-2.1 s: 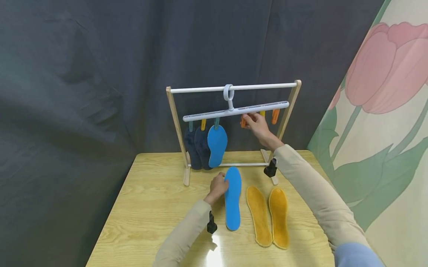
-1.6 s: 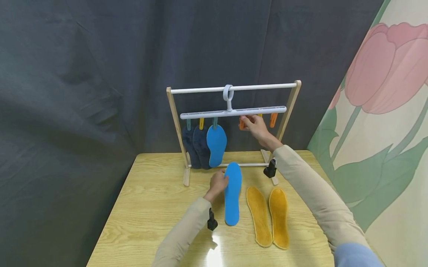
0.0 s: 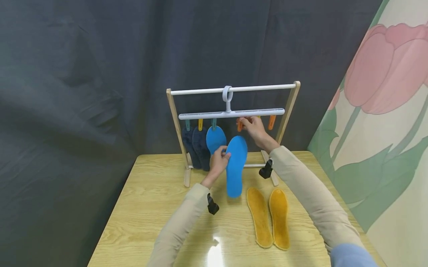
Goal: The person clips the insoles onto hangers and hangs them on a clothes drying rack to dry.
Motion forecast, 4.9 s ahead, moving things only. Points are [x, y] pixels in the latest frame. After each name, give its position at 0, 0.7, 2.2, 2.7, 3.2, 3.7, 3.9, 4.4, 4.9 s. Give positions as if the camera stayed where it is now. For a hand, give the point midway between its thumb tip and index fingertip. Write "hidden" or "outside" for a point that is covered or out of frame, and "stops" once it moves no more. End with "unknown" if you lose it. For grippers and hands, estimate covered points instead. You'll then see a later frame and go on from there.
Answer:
blue insole: [235, 166] [237, 160] [239, 155] [237, 154] [238, 153] [238, 152] [239, 151] [242, 151] [245, 149]
left hand: [234, 149] [236, 144] [237, 141] [234, 141] [235, 143] [235, 143] [235, 144] [237, 149] [242, 156]
right hand: [244, 118] [245, 118] [245, 118] [243, 120] [243, 119] [244, 121] [247, 121] [249, 126] [253, 128]

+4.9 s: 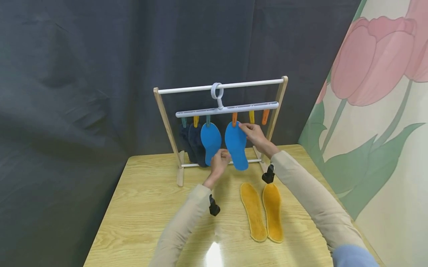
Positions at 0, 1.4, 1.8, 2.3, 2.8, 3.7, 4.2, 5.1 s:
left hand: [234, 153] [236, 166] [236, 169] [238, 174] [237, 179] [242, 186] [243, 194] [246, 198]
right hand: [243, 125] [247, 122] [247, 120] [248, 119] [249, 118] [256, 110] [254, 113] [253, 113]

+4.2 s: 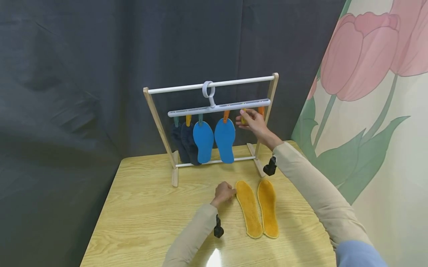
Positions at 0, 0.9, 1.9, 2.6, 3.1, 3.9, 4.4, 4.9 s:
yellow fleece insole: [249, 209] [249, 208] [242, 205] [234, 196] [231, 194] [232, 183] [230, 168] [230, 158]
left hand: [238, 192] [241, 196] [237, 190] [234, 178] [231, 175] [232, 165] [231, 152] [231, 143]
right hand: [246, 111] [245, 111] [245, 110] [245, 110] [244, 111] [240, 117] stops

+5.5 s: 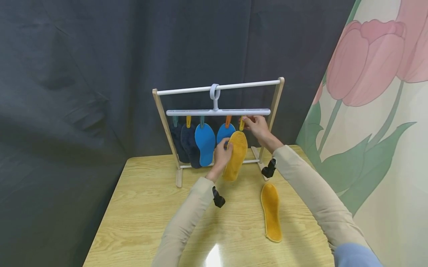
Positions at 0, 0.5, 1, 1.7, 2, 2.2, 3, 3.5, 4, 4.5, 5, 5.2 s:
yellow fleece insole: [237, 155] [238, 153] [240, 151] [237, 151] [238, 150] [238, 150] [241, 148] [244, 145] stops
left hand: [236, 141] [238, 138] [239, 135] [237, 137] [237, 138] [237, 140] [240, 146] [240, 154] [242, 160] [246, 165] [248, 172] [250, 176]
right hand: [247, 117] [247, 117] [247, 117] [245, 119] [245, 120] [245, 121] [250, 126] [253, 127] [253, 128] stops

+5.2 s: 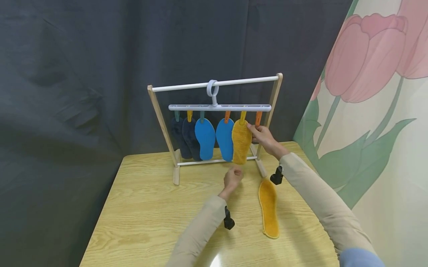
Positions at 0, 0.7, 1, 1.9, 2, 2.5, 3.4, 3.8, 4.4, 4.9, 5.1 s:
yellow fleece insole: [268, 208] [268, 208] [268, 208] [269, 208] [269, 209] [265, 207] [261, 204] [259, 203] [260, 203] [256, 199] [254, 195]
left hand: [248, 173] [254, 184] [259, 188] [265, 202] [264, 201] [261, 199] [260, 195] [259, 194] [258, 194] [256, 188] [255, 184]
right hand: [252, 127] [252, 125] [253, 123] [256, 124] [256, 124] [255, 124] [261, 113] [265, 110] [263, 113] [261, 115] [261, 116]

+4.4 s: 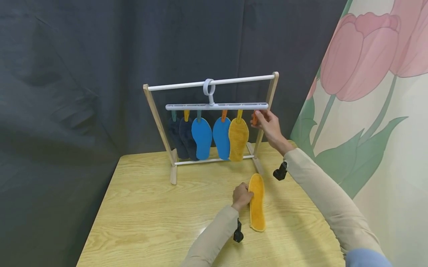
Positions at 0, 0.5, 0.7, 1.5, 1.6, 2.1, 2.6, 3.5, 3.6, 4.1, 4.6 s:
yellow fleece insole: [257, 202] [253, 198] [252, 194] [247, 183] [247, 181] [248, 167] [244, 158] [245, 154] [244, 153] stops
left hand: [255, 193] [253, 187] [252, 182] [248, 172] [248, 170] [248, 158] [243, 149] [244, 146] stops

